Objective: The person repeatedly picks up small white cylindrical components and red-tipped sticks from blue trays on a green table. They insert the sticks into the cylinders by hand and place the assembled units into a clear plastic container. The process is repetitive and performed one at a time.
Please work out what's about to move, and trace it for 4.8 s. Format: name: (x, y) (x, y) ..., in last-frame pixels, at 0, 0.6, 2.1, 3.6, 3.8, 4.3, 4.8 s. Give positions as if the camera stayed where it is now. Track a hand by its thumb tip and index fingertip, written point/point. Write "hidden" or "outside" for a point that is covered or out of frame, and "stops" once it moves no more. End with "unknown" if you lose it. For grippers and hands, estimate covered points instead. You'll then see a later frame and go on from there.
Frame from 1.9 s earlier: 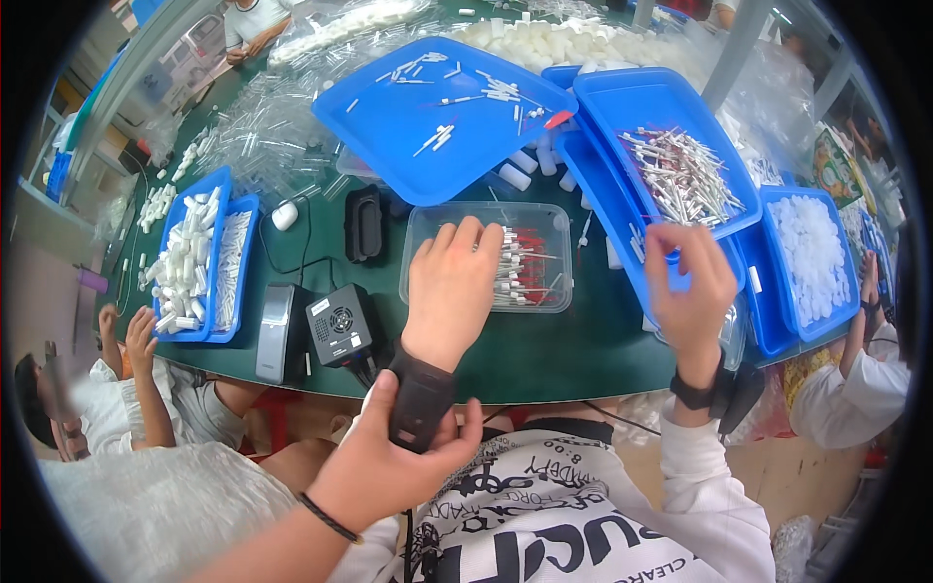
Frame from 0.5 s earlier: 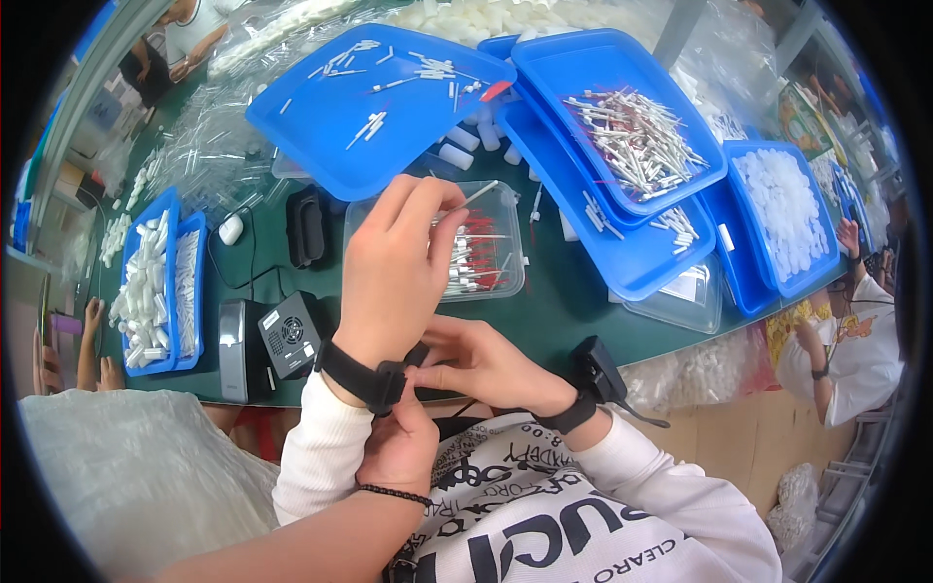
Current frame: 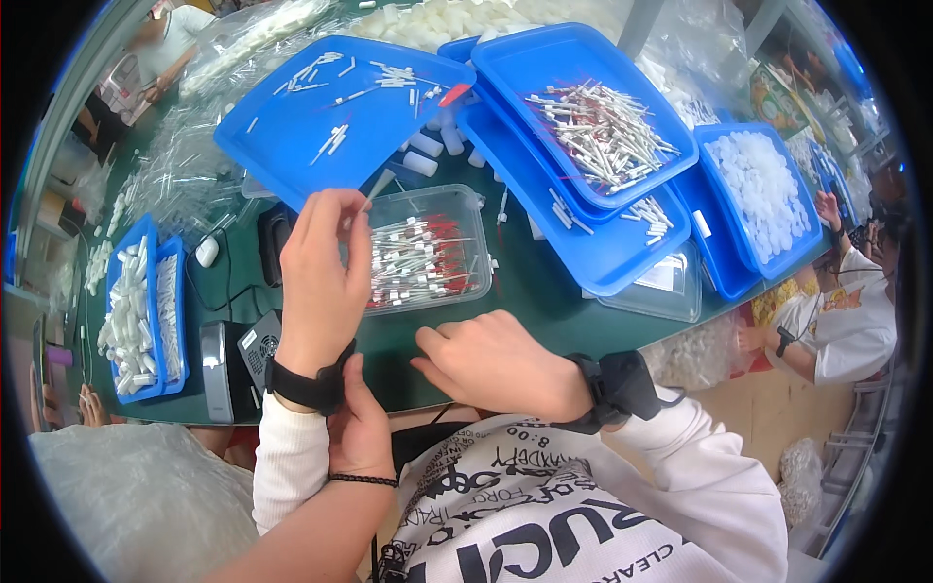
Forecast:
red-tipped stick with white collar: (372, 194) (330, 205) hidden (377, 274) (510, 338) (511, 354) (512, 369)
left hand: (359, 218)/(360, 204) (311, 228)/(317, 214) (371, 255)/(365, 255) (406, 277)/(398, 284) (534, 391)/(507, 344) (572, 429)/(551, 379) (534, 411)/(509, 347)
right hand: (424, 363)/(442, 351) (473, 252)/(475, 263) (326, 250)/(361, 262) (484, 211)/(511, 241) (476, 209)/(502, 247) (501, 232)/(527, 288) (549, 242)/(561, 293)

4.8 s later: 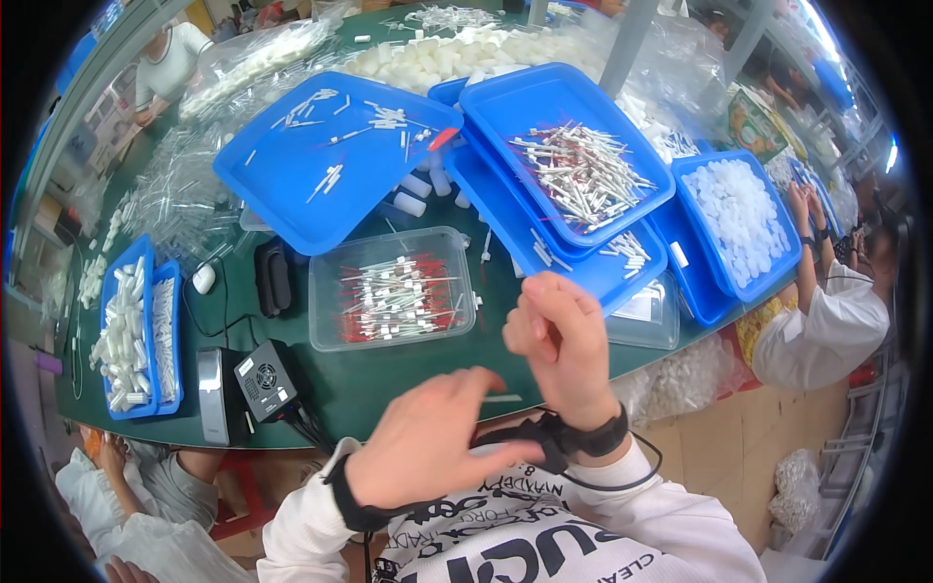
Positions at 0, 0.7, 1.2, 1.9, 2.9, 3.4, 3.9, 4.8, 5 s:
red-tipped stick with white collar: (496, 398) (328, 293) (332, 298) (359, 307) (419, 338) (413, 378) (441, 379) (462, 388) (462, 391)
small white tube: hidden hidden hidden hidden hidden (502, 375) (469, 371) (481, 383) (497, 377)
left hand: (517, 436)/(493, 377) (329, 285)/(354, 272) (343, 308)/(346, 293) (355, 312)/(373, 293) (397, 336)/(404, 330) (401, 376)/(391, 368) (425, 388)/(454, 333) (438, 405)/(459, 373) (436, 408)/(458, 376)
right hand: (528, 283)/(539, 328) (450, 276)/(452, 277) (447, 284)/(451, 279) (441, 294)/(443, 278) (562, 267)/(573, 271) (507, 383)/(498, 359) (488, 374)/(475, 353) (492, 389)/(481, 373) (500, 384)/(493, 365)

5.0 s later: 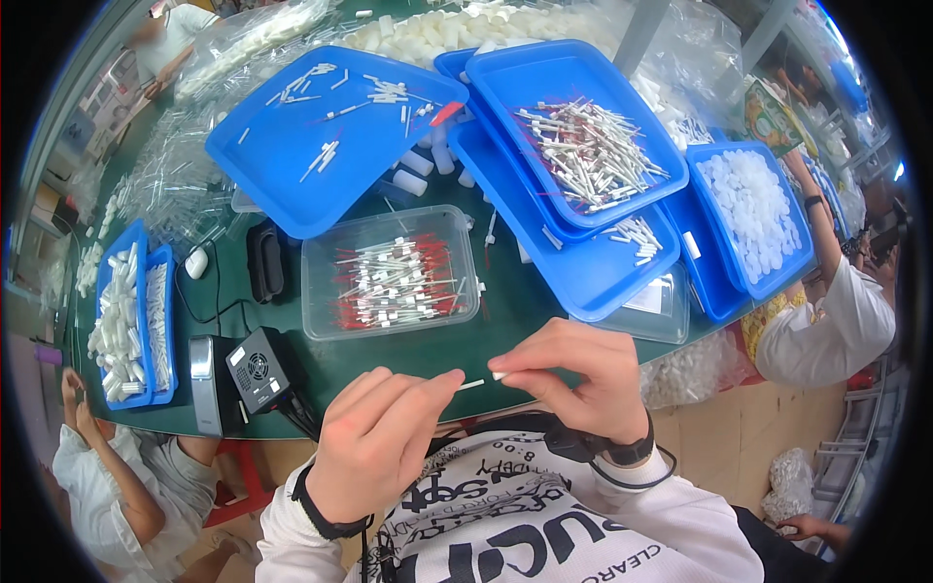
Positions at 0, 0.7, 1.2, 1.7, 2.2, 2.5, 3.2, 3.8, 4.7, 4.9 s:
red-tipped stick with white collar: (461, 388) (445, 385) (464, 408) (530, 263) hidden hidden hidden hidden hidden hidden
small white tube: (499, 375) (475, 381) (484, 404) (556, 262) hidden hidden hidden hidden hidden hidden
red-tipped stick with white collar: hidden hidden hidden hidden hidden hidden (360, 257) (373, 224) (352, 265) (374, 287)
left hand: (433, 405)/(456, 373) (423, 395)/(422, 381) (438, 407)/(442, 397) (411, 332)/(410, 278) (380, 289)/(381, 285) (356, 262)/(352, 257) (362, 265)/(356, 253) (348, 257)/(349, 245) (332, 260)/(354, 248) (368, 299)/(384, 280)
right hand: (502, 382)/(495, 362) (484, 383)/(486, 372) (466, 418)/(463, 380) (547, 277)/(546, 273) (588, 157)/(595, 143) (609, 154)/(623, 151) (572, 219)/(574, 225) (356, 321)/(363, 302) (620, 242)/(627, 241) (603, 259)/(613, 255)

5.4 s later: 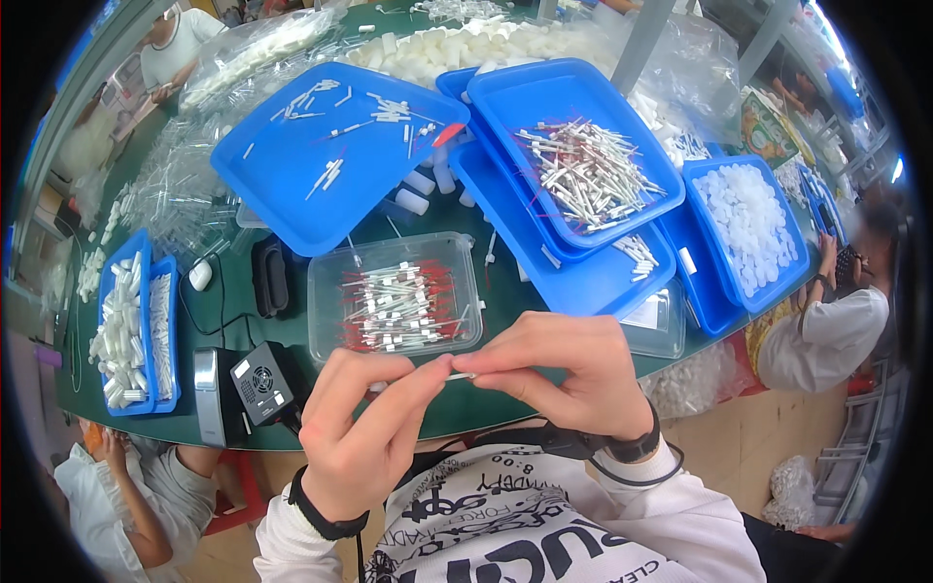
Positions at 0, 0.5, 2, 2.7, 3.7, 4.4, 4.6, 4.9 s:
red-tipped stick with white collar: (423, 382) (430, 391) (462, 340) hidden hidden hidden hidden hidden
small white tube: (472, 375) (477, 377) (477, 341) hidden hidden hidden hidden hidden
red-tipped stick with white collar: hidden hidden hidden hidden (381, 374) (436, 369) (457, 388) (451, 391)
small white tube: hidden hidden hidden hidden (620, 272) (482, 367) (490, 379) (483, 388)
left hand: (419, 387)/(444, 358) (427, 403)/(421, 373) (434, 366)/(439, 346) (403, 317)/(403, 302) (372, 379)/(331, 383) (426, 387)/(419, 372) (434, 396)/(441, 380) (433, 402)/(448, 382)
right hand: (485, 383)/(466, 359) (486, 380)/(485, 366) (486, 347)/(485, 326) (619, 251)/(618, 241) (625, 287)/(628, 271) (479, 378)/(475, 359) (496, 381)/(488, 362) (490, 394)/(484, 374)

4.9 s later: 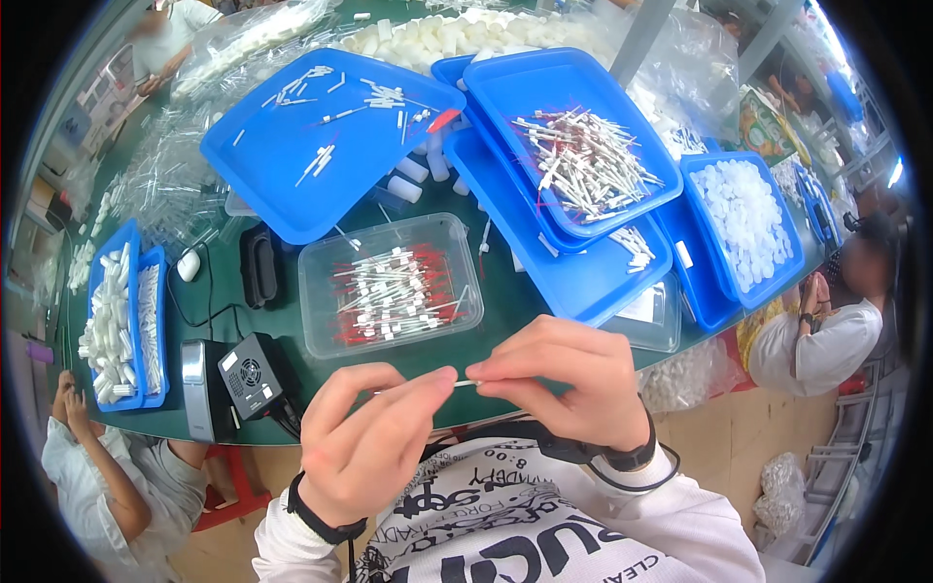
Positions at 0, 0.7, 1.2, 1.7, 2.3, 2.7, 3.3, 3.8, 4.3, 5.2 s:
red-tipped stick with white collar: (445, 385) (435, 403) (451, 402) hidden hidden hidden hidden hidden hidden hidden
small white tube: (478, 382) (461, 397) (474, 396) hidden hidden hidden hidden hidden hidden hidden
red-tipped stick with white collar: hidden hidden hidden hidden hidden hidden hidden (379, 384) (404, 375) (392, 431)
small white tube: hidden hidden hidden hidden hidden hidden hidden (429, 365) (451, 372) hidden
left hand: (426, 396)/(442, 376) (422, 403)/(430, 372) (426, 402)/(445, 352) (400, 355)/(391, 288) (341, 225)/(343, 220) (326, 231)/(318, 228) (352, 311)/(354, 270) (366, 400)/(376, 384) (382, 384)/(393, 369) (383, 431)/(395, 416)
right hand: (486, 388)/(479, 367) (461, 403)/(475, 382) (458, 423)/(463, 371) (499, 308)/(506, 301) (633, 178)/(632, 177) (602, 220)/(606, 209) (629, 226)/(637, 223) (452, 374)/(428, 348) (472, 379)/(445, 357) (429, 428)/(440, 418)

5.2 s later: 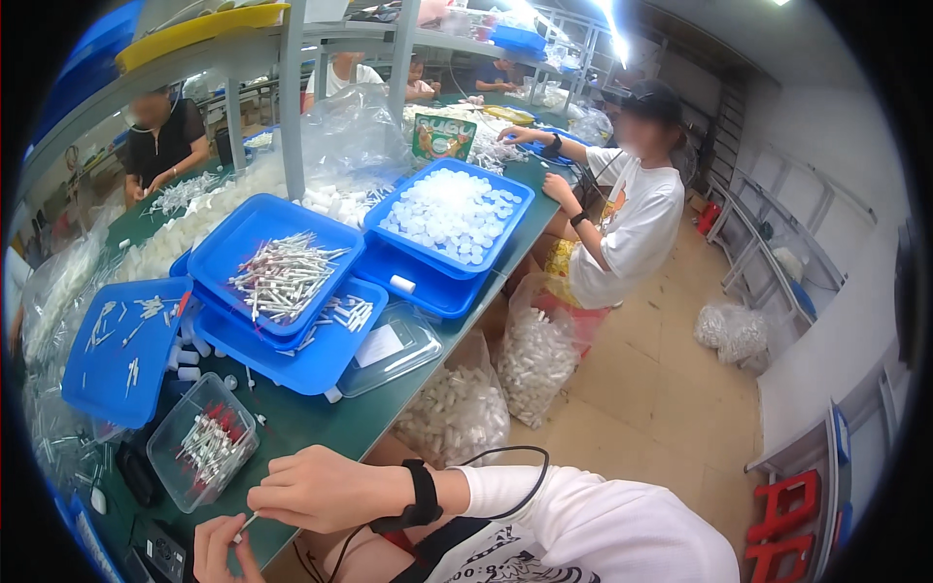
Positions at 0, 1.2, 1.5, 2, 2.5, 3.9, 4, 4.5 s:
red-tipped stick with white collar: (245, 528) (248, 501) (241, 490) (265, 464) (276, 422) hidden hidden hidden
small white tube: hidden hidden (256, 486) (278, 451) (284, 414) hidden hidden hidden
red-tipped stick with white collar: hidden hidden hidden hidden hidden hidden (173, 447) (198, 461)
left hand: (240, 531)/(238, 514) (256, 502)/(247, 498) (247, 498)/(236, 490) (264, 480)/(254, 467) (261, 459)/(239, 425) (176, 450)/(166, 439) (171, 450)/(161, 432) (186, 476)/(186, 472)
right hand: (269, 516)/(271, 505) (267, 488)/(268, 478) (271, 488)/(262, 478) (279, 466)/(254, 434) (286, 406)/(295, 399) (345, 321)/(344, 317) (343, 321)/(343, 314) (297, 344)/(288, 334)

